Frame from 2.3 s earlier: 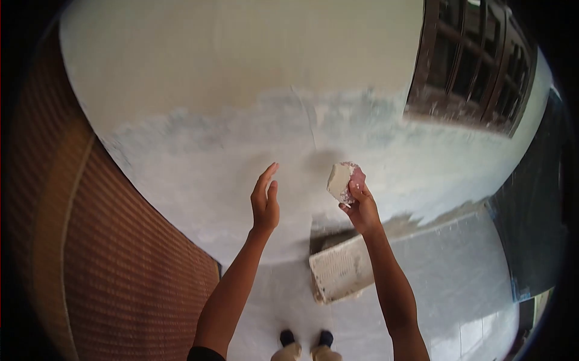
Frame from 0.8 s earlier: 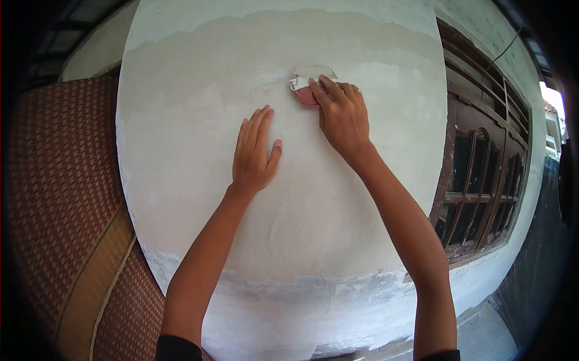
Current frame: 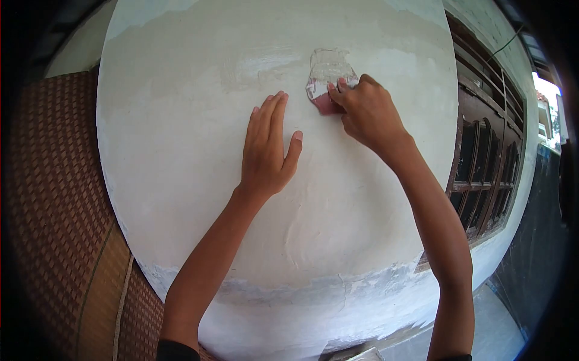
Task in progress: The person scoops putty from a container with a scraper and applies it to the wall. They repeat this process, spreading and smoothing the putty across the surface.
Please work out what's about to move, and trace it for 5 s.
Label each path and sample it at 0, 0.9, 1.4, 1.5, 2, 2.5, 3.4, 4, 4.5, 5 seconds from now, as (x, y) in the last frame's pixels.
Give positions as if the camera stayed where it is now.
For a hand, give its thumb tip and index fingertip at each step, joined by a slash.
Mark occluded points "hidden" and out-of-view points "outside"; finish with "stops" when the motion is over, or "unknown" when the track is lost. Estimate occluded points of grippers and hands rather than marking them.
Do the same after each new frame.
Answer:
red putty scraper: (329, 91) (356, 70) (379, 62) (399, 61) (392, 55) (380, 54) (392, 58) (328, 65) (349, 68) (365, 67)
right hand: (351, 101)/(340, 94) (357, 70)/(366, 71) (387, 53)/(390, 58) (397, 53)/(397, 56) (400, 48)/(394, 50) (393, 50)/(390, 54) (402, 53)/(398, 56) (347, 55)/(349, 57) (367, 57)/(369, 59) (382, 60)/(383, 62)

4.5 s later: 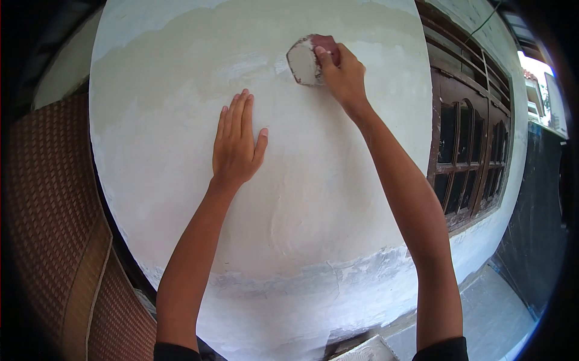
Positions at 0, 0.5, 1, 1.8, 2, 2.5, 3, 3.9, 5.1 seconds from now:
red putty scraper: (312, 60) (329, 57) (331, 48) (309, 54) (381, 53) (377, 46) (365, 43) (334, 56) (375, 51)
right hand: (328, 47)/(333, 49) (344, 48)/(346, 50) (336, 42)/(340, 45) (327, 40)/(331, 44) (385, 45)/(381, 50) (379, 41)/(375, 45) (375, 39)/(371, 42) (353, 48)/(351, 52) (383, 48)/(384, 50)

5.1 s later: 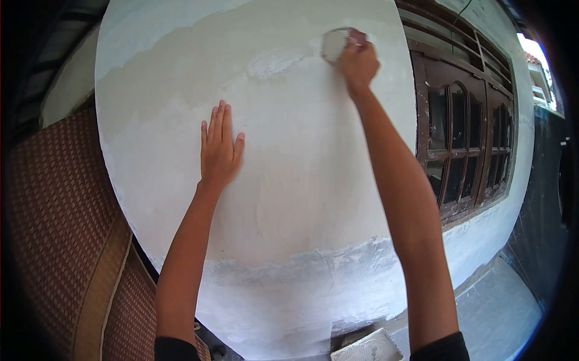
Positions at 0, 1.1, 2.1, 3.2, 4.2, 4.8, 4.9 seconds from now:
red putty scraper: (343, 45) (377, 308) (367, 343) (356, 354) (358, 359) stops
left hand: (238, 135)/(227, 107) (310, 307)/(311, 295) outside stops
right hand: (349, 41)/(352, 43) (386, 304)/(381, 301) (369, 344)/(368, 342) (359, 353)/(360, 354) (360, 357)/(359, 358) stops

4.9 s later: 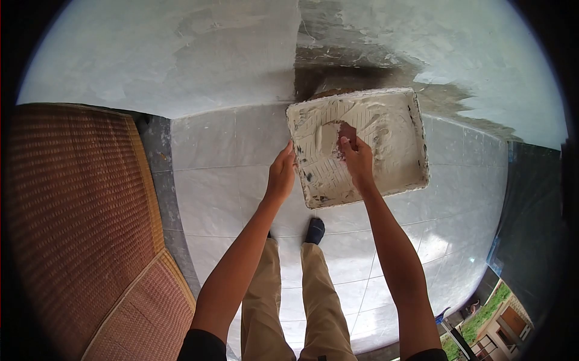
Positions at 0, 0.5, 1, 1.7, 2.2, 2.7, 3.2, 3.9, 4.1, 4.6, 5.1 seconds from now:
red putty scraper: (337, 139) (320, 141) (315, 138) (374, 121) hidden hidden hidden hidden hidden hidden hidden
left hand: (291, 152)/(291, 141) (291, 153)/(291, 141) (290, 151)/(291, 141) (278, 103)/(280, 77) unknown
right hand: (343, 138)/(341, 140) (325, 141)/(327, 141) (320, 138)/(320, 138) (389, 122)/(374, 114) unknown

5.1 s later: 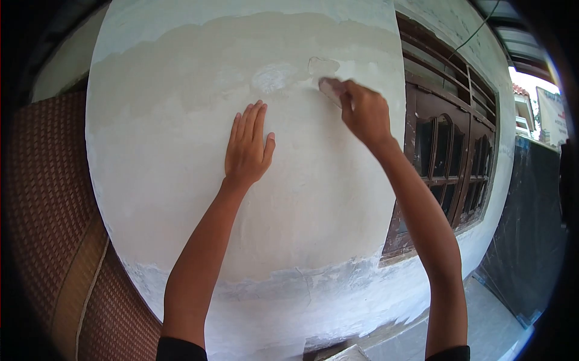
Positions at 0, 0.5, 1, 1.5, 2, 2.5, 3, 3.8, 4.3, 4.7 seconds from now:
red putty scraper: (332, 89) (332, 65) (326, 67) (329, 67) (333, 62) (348, 63) (356, 62) (352, 70) (373, 70) (378, 67)
right hand: (341, 94)/(346, 90) (340, 60)/(346, 64) (338, 60)/(342, 62) (341, 58)/(346, 64) (344, 55)/(351, 57) (356, 57)/(361, 60) (360, 55)/(365, 60) (360, 62)/(364, 68) (377, 63)/(380, 67) (378, 60)/(382, 67)

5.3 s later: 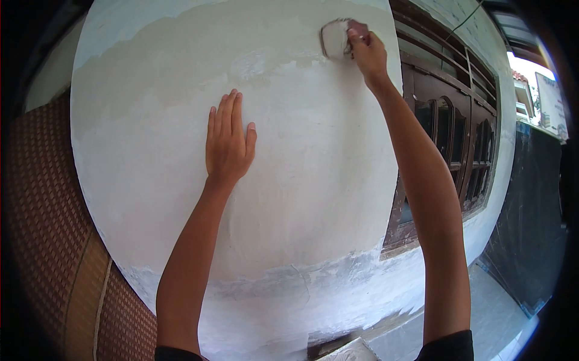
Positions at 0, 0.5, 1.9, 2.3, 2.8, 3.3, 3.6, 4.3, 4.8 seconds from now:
red putty scraper: (344, 39) (356, 47) (369, 50) (365, 52) (377, 51) (375, 51) (321, 47) (376, 44) (377, 57)
left hand: (246, 125)/(240, 95) (247, 126)/(239, 96) (247, 128)/(239, 97) (247, 129)/(238, 100) (248, 133)/(241, 102) (251, 138)/(241, 107) (250, 140)/(241, 108) unknown
right hand: (357, 33)/(359, 35) (360, 40)/(365, 46) (371, 45)/(377, 51) (372, 46)/(377, 54) (379, 45)/(382, 53) (374, 44)/(376, 50) (331, 39)/(338, 41) (375, 38)/(379, 43) (379, 50)/(382, 56)

